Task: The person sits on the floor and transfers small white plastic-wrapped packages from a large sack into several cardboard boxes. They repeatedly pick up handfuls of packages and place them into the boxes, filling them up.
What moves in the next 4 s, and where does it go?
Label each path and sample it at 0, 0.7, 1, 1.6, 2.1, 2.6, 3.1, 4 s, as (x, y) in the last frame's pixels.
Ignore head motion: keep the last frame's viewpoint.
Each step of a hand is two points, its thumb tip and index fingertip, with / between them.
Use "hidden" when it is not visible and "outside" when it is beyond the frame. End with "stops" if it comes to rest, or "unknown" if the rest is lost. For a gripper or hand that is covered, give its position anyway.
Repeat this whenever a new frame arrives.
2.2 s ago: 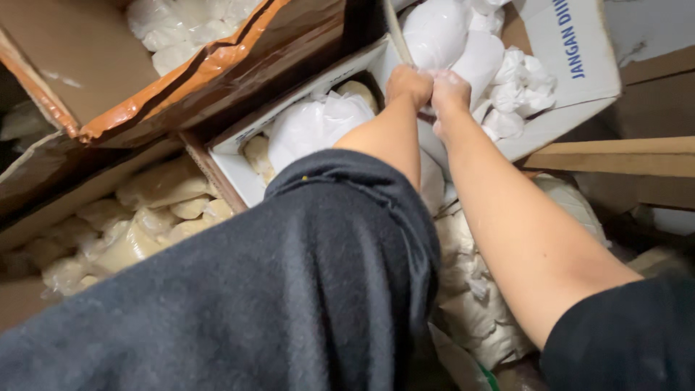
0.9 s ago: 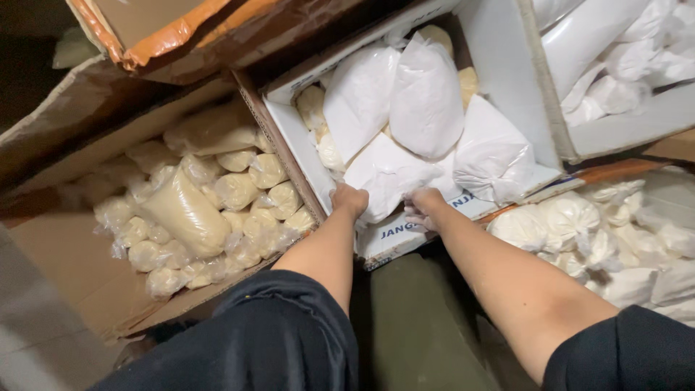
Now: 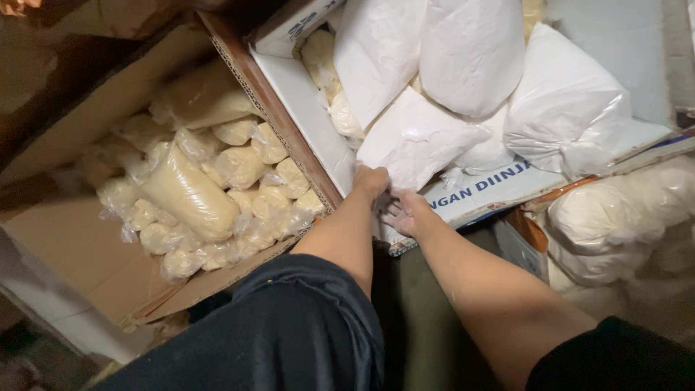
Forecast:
large white powder bag: (416, 141) (422, 145) (426, 161) (434, 198) (570, 279) hidden hidden hidden
left hand: (381, 173)/(362, 169) (393, 171)/(370, 173) (394, 170)/(371, 174) (404, 172)/(374, 171) (465, 161)/(432, 154) outside outside (607, 1)/outside
right hand: (392, 190)/(386, 188) (401, 185)/(397, 181) (402, 185)/(399, 184) (420, 189)/(427, 183) (479, 187)/(506, 170) outside outside (624, 28)/outside

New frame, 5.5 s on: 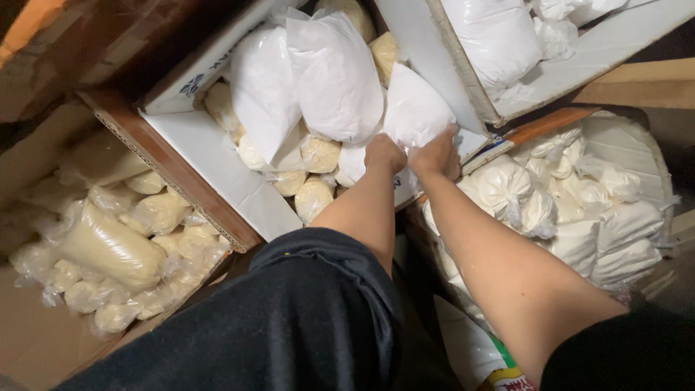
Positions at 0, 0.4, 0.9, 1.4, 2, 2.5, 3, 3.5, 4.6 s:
large knotted white powder bag: (416, 109) (417, 116) (425, 122) outside outside outside stops
large oval white powder bag: (336, 78) (336, 78) (336, 78) (336, 78) (336, 78) (336, 78) (336, 78) (311, 45) (334, 66)
left hand: (403, 149)/(388, 147) (395, 134)/(378, 148) (370, 114)/(412, 121) outside outside outside outside (293, 7)/(250, 2) (286, 14)/(282, 24)
right hand: (407, 147)/(450, 130) (427, 142)/(451, 126) (449, 139)/(469, 121) outside outside (468, 2)/outside (383, 47)/(381, 33) (353, 99)/(355, 97) (337, 110)/(344, 107)

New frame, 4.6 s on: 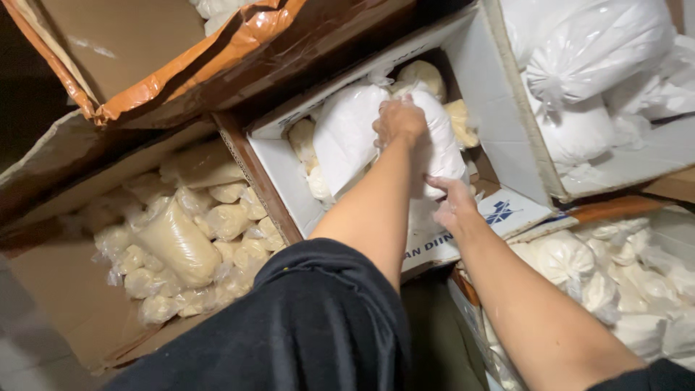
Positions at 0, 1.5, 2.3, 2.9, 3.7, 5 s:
large oval white powder bag: (432, 139) outside outside stops
long white powder bag: (424, 223) (424, 223) (424, 223) (424, 223) (457, 186) (463, 185)
left hand: (409, 96)/(398, 101) outside (548, 87)/(542, 83) (422, 194)/(419, 194) (437, 230)/(430, 238) (454, 210)/(449, 211)
right hand: (429, 176)/(431, 173) outside (565, 103)/(566, 86) (473, 205)/(468, 201) (440, 220)/(432, 226) (476, 212)/(451, 220)

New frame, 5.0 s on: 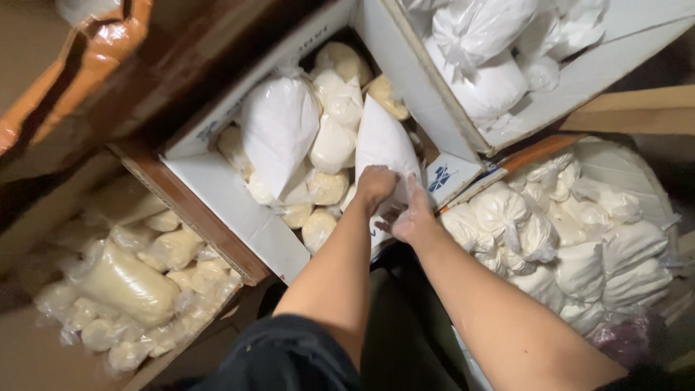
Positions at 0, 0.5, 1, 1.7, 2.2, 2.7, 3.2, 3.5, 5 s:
long white powder bag: (386, 150) (381, 134) (408, 30) outside outside outside outside outside hidden
small cream flour packet: (332, 146) (332, 146) (332, 146) (332, 146) (332, 146) (332, 146) (332, 146) (332, 146) (369, 137)
left hand: (395, 178)/(392, 181) (392, 167)/(389, 168) (433, 90)/(423, 93) outside outside/(449, 21) (373, 95)/(363, 91) (314, 155)/(308, 156) (297, 158)/(290, 160) (361, 148)/(342, 144)
right hand: (412, 175)/(394, 189) (411, 170)/(382, 176) (452, 98)/(415, 97) outside outside outside (324, 127)/(320, 127) (323, 140)/(323, 140) (366, 156)/(370, 152)

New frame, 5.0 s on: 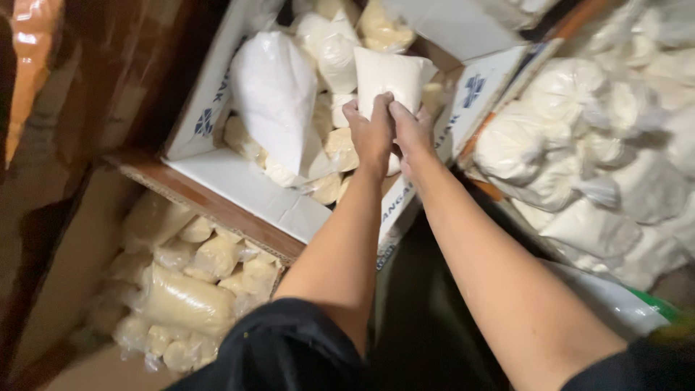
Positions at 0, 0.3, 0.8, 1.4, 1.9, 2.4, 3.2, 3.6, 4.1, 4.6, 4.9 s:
small cream flour packet: (391, 81) (512, 69) outside (653, 237) (650, 218) (639, 207) (636, 213) (636, 213) hidden hidden hidden
small cream flour packet: (393, 152) (393, 152) (393, 152) (393, 152) (393, 152) (393, 152) (393, 152) (393, 152) (393, 152) (379, 147) (376, 148)
left hand: (386, 95)/(361, 100) (532, 93)/(480, 91) outside/(651, 235) (660, 254)/(583, 231) (664, 247)/(633, 222) (634, 226)/(624, 219) (685, 216)/(689, 188) (486, 118)/(472, 101) (369, 155)/(362, 163) (373, 151)/(380, 152) (370, 152)/(377, 150)
right hand: (394, 104)/(398, 99) (532, 110)/(519, 100) outside (694, 261)/(693, 227) (643, 239)/(682, 225) (640, 231)/(664, 221) (646, 238)/(689, 222) (528, 149)/(546, 103) (402, 139)/(401, 116) (382, 147)/(375, 132) (377, 143)/(372, 129)

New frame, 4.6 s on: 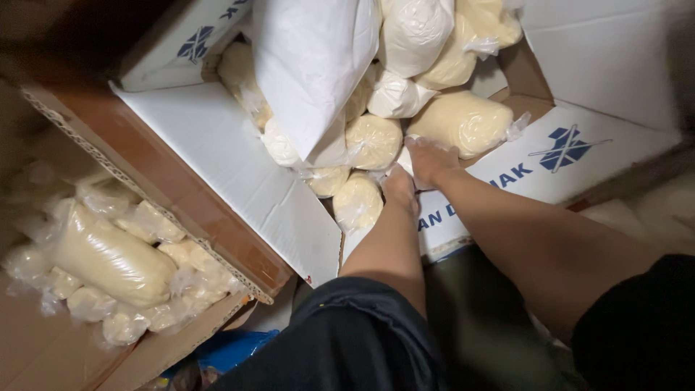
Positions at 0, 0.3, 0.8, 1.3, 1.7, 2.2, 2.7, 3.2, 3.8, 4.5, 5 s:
small cream flour packet: (407, 161) (403, 160) (464, 138) (474, 123) (467, 122) (475, 123) (595, 155) outside outside outside hidden
small cream flour packet: hidden hidden (412, 152) (412, 152) (416, 147) (416, 155) (483, 183) outside outside outside outside
left hand: (399, 163)/(404, 164) (392, 161)/(401, 160) (404, 174)/(406, 182) (413, 167)/(406, 153) (407, 161)/(403, 130) (411, 161)/(413, 155) (495, 166)/(492, 147) outside outside outside outside
right hand: (414, 165)/(410, 141) (409, 156)/(407, 135) (451, 161)/(463, 115) (462, 131)/(488, 101) (456, 129)/(482, 105) (465, 131)/(498, 101) (590, 166)/(668, 110) outside outside outside outside

